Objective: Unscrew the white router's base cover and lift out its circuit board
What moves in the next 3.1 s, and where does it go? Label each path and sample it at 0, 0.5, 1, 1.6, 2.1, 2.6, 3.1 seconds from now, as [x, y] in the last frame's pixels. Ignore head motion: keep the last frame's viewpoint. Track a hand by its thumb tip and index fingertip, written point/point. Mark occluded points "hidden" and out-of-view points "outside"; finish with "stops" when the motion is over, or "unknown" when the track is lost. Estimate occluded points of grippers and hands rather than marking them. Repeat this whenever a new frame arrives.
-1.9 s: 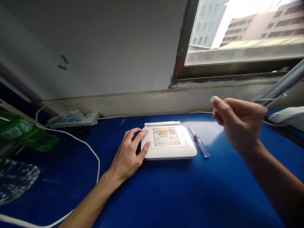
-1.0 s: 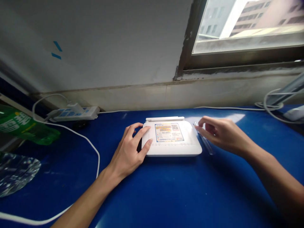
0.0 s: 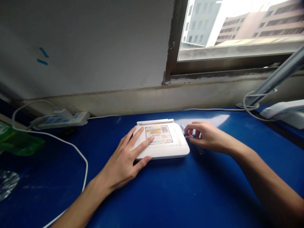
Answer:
white router: [161, 140] [161, 140] [160, 138] [157, 131] [153, 141] stops
clear-handled screwdriver: [191, 136] [192, 129] [193, 128] [194, 128] [191, 128] [189, 129] [188, 129]
left hand: [148, 156]/[154, 137] [171, 161]/[172, 132] [184, 159]/[190, 123] [162, 147]/[144, 104] [140, 160]/[141, 130] stops
right hand: [190, 137]/[187, 136] [189, 127]/[186, 127] [190, 127]/[186, 125] [190, 125]/[186, 124] [188, 128]/[185, 128] [185, 131]/[186, 132] [181, 132]/[185, 132]

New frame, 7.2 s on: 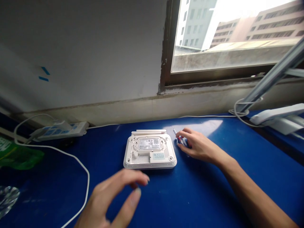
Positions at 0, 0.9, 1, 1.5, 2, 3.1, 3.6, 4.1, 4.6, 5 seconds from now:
clear-handled screwdriver: [180, 140] [184, 137] [185, 137] [180, 132] [168, 129] stops
right hand: [179, 144]/[177, 140] [179, 134]/[177, 133] [180, 135]/[177, 132] [179, 135]/[175, 137] [169, 131]/[163, 133] [165, 130]/[148, 118] [165, 132]/[149, 120] [164, 131]/[152, 121] stops

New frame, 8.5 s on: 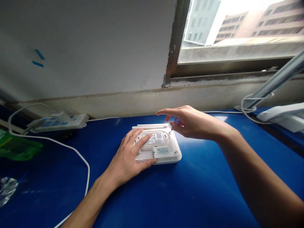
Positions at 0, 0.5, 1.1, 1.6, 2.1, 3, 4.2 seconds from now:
right hand: [170, 124]/[156, 116] [172, 125]/[155, 116] [165, 126]/[157, 119] [166, 122]/[161, 123] [170, 122]/[159, 119] [167, 123]/[156, 116] [168, 127]/[156, 115]

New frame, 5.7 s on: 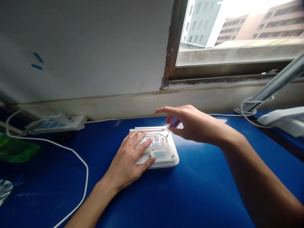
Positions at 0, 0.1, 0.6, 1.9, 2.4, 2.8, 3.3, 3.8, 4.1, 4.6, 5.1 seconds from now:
clear-handled screwdriver: [173, 123] [174, 122] [182, 121] [207, 125] [186, 130] [183, 137] [183, 139] [179, 144] stops
small dark screw: [167, 136] [167, 135] [174, 140] [189, 143] [185, 144] hidden hidden hidden hidden hidden hidden
left hand: [153, 157]/[153, 140] [153, 157]/[153, 139] [171, 143]/[168, 134] [184, 143]/[181, 138] [155, 167]/[157, 140] [153, 164]/[155, 139] [153, 163]/[153, 138] stops
right hand: [171, 127]/[155, 114] [172, 126]/[156, 113] [178, 126]/[164, 110] [203, 130]/[187, 111] [179, 133]/[187, 116] [177, 141]/[180, 124] [176, 143]/[179, 129] [167, 142]/[174, 145] [165, 141]/[157, 133] [167, 141]/[159, 126] [171, 143]/[161, 126]

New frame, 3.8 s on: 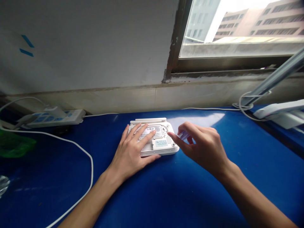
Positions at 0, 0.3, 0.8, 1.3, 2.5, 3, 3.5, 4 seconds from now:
right hand: [171, 134]/[178, 137] [170, 133]/[162, 125] [172, 132]/[163, 118] [175, 134]/[167, 118] [174, 136]/[168, 121] stops

